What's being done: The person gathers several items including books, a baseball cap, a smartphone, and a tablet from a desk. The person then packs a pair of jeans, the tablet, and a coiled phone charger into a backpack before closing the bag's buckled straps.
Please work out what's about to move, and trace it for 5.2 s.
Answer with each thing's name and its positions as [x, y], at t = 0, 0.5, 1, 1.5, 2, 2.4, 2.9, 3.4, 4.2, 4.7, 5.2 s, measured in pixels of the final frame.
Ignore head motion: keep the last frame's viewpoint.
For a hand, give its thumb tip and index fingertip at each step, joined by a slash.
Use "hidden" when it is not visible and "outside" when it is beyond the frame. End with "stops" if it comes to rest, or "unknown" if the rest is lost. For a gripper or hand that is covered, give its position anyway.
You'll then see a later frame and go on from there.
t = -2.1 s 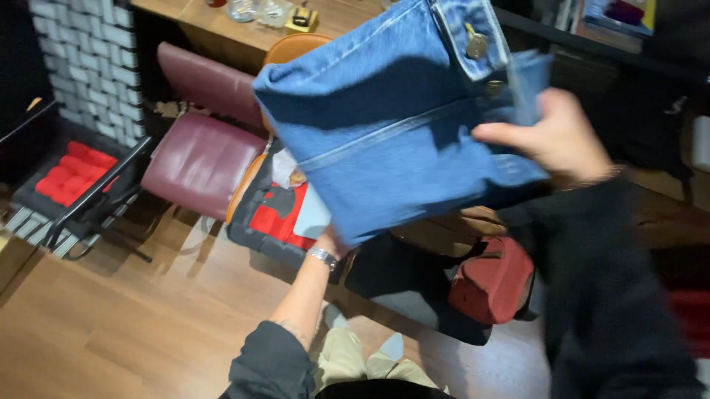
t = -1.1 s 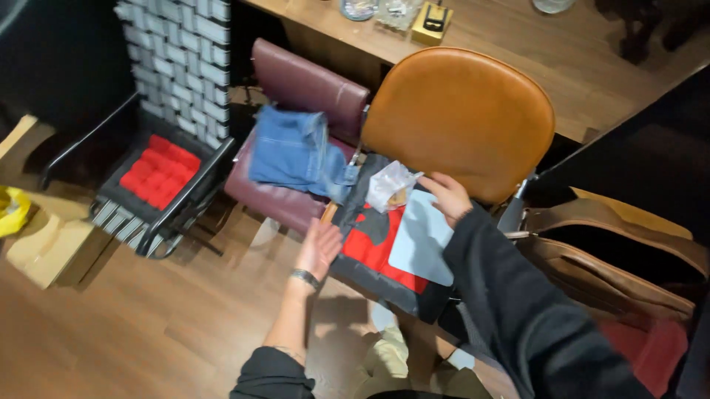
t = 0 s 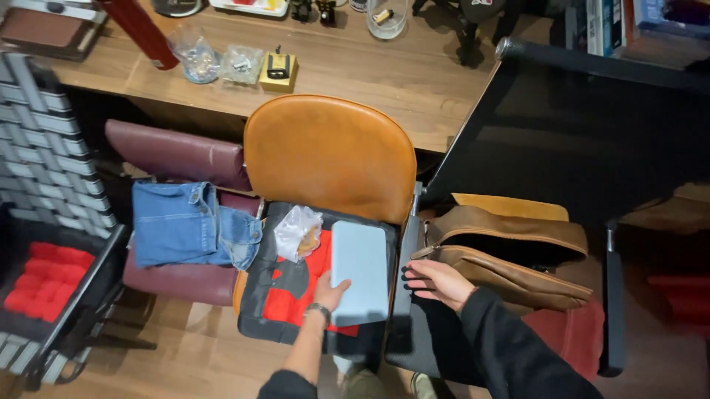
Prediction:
tablet in light blue stickered case: [359, 272] [464, 292] outside [602, 277] [511, 275] hidden hidden hidden hidden hidden hidden
brown leather backpack: [505, 255] [505, 255] [508, 290] [493, 269] [514, 266] [541, 273] [542, 294] hidden hidden hidden hidden
left hand: [356, 279]/[340, 271] [402, 305]/[399, 302] [529, 273]/[517, 244] [508, 324]/[507, 325] [514, 324]/[519, 324] [519, 298]/[520, 281] outside outside outside outside unknown
right hand: [412, 264]/[406, 265] [470, 259]/[453, 244] outside [582, 273]/[567, 258] [504, 260]/[495, 246] [488, 257]/[491, 253] [318, 342]/[323, 333] outside outside unknown

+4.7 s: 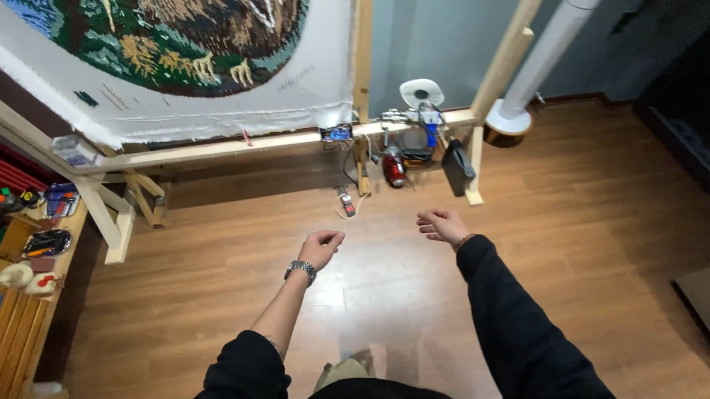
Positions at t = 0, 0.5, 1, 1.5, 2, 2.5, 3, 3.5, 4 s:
white charging cable: [351, 215] [351, 215] [351, 215] [361, 144] [361, 162] [363, 161] [344, 171] [340, 215] [338, 215]
left hand: [343, 235]/[343, 235] [315, 155]/[313, 160] [323, 139]/[322, 145] [332, 145]/[328, 144] [347, 146]/[345, 124] [343, 143]/[340, 131] [342, 161]/[351, 172] [321, 191]/[327, 199] [320, 192]/[327, 199]
right hand: [418, 212]/[418, 215] [363, 129]/[365, 135] [363, 118]/[364, 122] [361, 129]/[362, 129] [358, 131]/[356, 128] [363, 131]/[358, 128] [346, 161]/[346, 163] [351, 205]/[346, 198] [346, 201]/[345, 197]

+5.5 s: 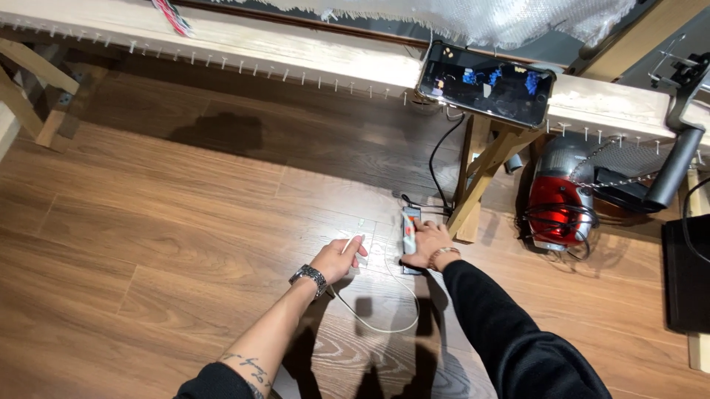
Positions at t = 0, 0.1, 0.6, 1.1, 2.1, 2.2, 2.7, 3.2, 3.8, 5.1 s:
white charging cable: [375, 324] [376, 324] [354, 302] [352, 306] [154, 204] [69, 201] hidden hidden hidden hidden
white charger plug: [408, 236] [398, 240] [355, 264] [352, 269] [142, 285] [35, 308] hidden hidden hidden hidden
grey power strip with red sockets: [412, 238] [411, 236] [412, 166] [412, 166] [412, 166] [412, 166] [412, 166] hidden hidden hidden
left hand: [357, 238]/[365, 257] [359, 237]/[367, 256] [360, 244]/[353, 246] [347, 238]/[343, 243] [140, 207]/[169, 229] [9, 200]/[54, 241] unknown
right hand: [400, 259]/[412, 239] [394, 258]/[408, 243] [370, 290]/[367, 268] [395, 253]/[402, 226] [206, 207]/[182, 160] [130, 215]/[97, 161] unknown

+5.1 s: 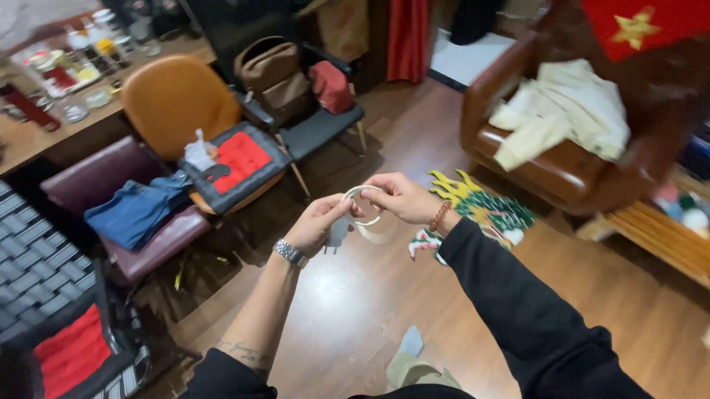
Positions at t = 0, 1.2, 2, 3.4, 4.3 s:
white charging cable: [363, 205] [317, 68] [254, 41] [260, 21] [222, 20]
white charger plug: [337, 233] [299, 100] [247, 50] [250, 31] [219, 32]
left hand: [353, 199]/[358, 209] [299, 69]/[304, 82] [230, 28]/[240, 33] [247, 12]/[255, 21] [208, 14]/[218, 23]
right hand: [363, 190]/[359, 200] [324, 75]/[318, 80] [281, 82]/[278, 83] [264, 9]/[260, 9] [231, 34]/[232, 34]

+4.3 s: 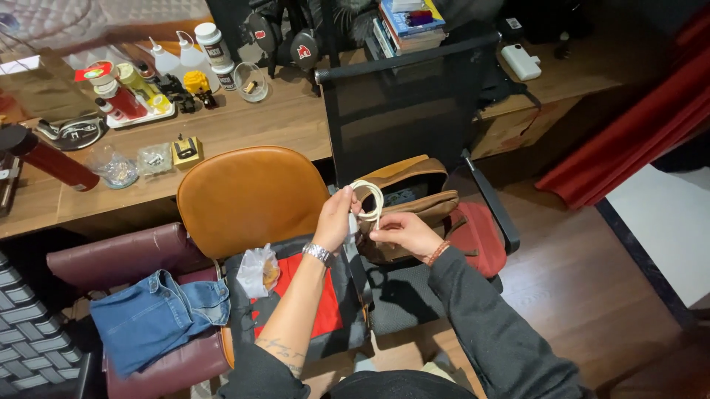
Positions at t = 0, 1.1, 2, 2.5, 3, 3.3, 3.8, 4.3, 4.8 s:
red pouch with brown handle: [479, 237] [479, 237] [474, 240] [473, 250] [439, 343] [350, 339] [298, 270] [304, 267] [304, 267]
white charging cable: [367, 202] [441, 196] [489, 239] [491, 249] [454, 331] [370, 330] [318, 271] [456, 189] [448, 197]
white charger plug: [352, 226] [356, 270] hidden hidden hidden hidden hidden hidden hidden
left hand: [348, 187]/[358, 205] [372, 244]/[364, 237] [391, 211]/[370, 212] [372, 251]/[359, 254] [329, 280]/[326, 281] [290, 307]/[288, 308] [284, 331]/[283, 333] [367, 253]/[347, 244] [395, 212]/[391, 206]
right hand: [370, 236]/[372, 227] [433, 186]/[430, 180] [476, 234]/[496, 232] [481, 244]/[492, 242] [441, 332]/[446, 322] [355, 331]/[368, 322] [307, 267]/[313, 262] [440, 178]/[445, 169] [458, 168]/[463, 171]

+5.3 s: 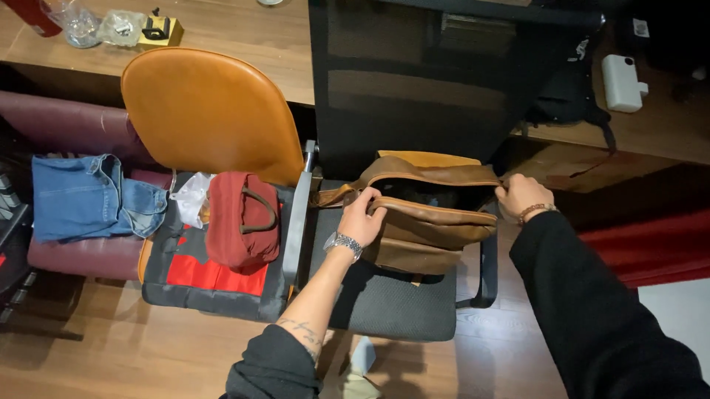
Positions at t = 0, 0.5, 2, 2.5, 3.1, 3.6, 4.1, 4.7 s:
brown leather backpack: [427, 214] [420, 199] stops
white charging cable: [393, 224] [371, 232] [347, 220] [332, 232] [351, 235] [336, 242] [333, 217] [331, 212]
white charger plug: hidden hidden [348, 243] [343, 256] [341, 260] [339, 264] [337, 248] [342, 240]
left hand: [383, 210]/[383, 200] [337, 235]/[332, 227] [349, 215]/[350, 212] [339, 228]/[345, 226] [350, 228]/[346, 224] [337, 236]/[343, 233] [331, 220]/[338, 218] [327, 216]/[327, 215]
right hand: [497, 190]/[504, 200] [373, 228]/[368, 211] [344, 215]/[349, 202] [357, 218]/[355, 202] [366, 215]/[370, 216] [355, 219]/[356, 217] [344, 221]/[337, 213] [318, 207]/[325, 198]

